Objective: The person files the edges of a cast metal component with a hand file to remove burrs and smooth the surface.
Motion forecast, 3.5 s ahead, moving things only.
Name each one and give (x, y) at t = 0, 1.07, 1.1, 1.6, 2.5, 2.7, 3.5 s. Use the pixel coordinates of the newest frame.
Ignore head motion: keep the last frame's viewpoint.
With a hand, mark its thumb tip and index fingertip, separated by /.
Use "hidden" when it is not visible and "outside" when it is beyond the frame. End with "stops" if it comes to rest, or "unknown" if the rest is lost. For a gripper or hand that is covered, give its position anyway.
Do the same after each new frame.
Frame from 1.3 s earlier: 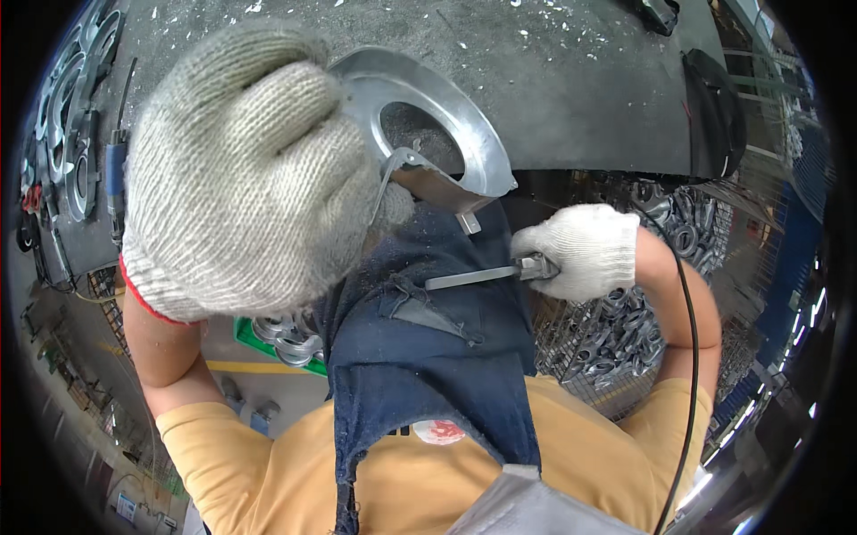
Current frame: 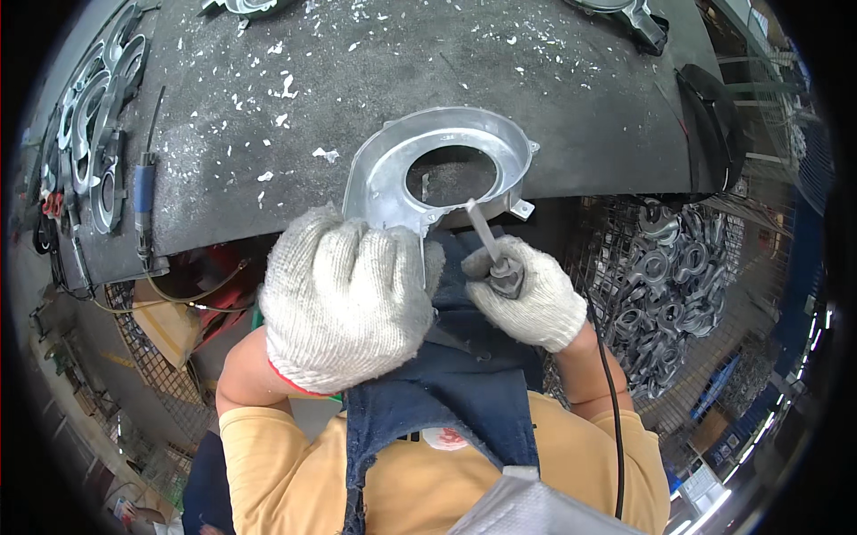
cast metal housing with round opening: (428, 177) (456, 183) (455, 181) (447, 189) (453, 181) (461, 176) (416, 208)
flat hand file: (491, 249) (499, 250) (496, 255) (477, 295) (514, 284) (504, 239) (446, 266)
left hand: (407, 251)/(398, 237) (458, 277)/(450, 250) (458, 278)/(451, 250) (429, 290)/(427, 253) (447, 278)/(444, 245) (456, 270)/(451, 243) (374, 280)/(368, 265)
right hand: (471, 292)/(475, 269) (488, 272)/(499, 246) (481, 288)/(490, 262) (476, 342)/(464, 328) (481, 323)/(485, 299) (489, 259)/(499, 238) (423, 297)/(417, 271)

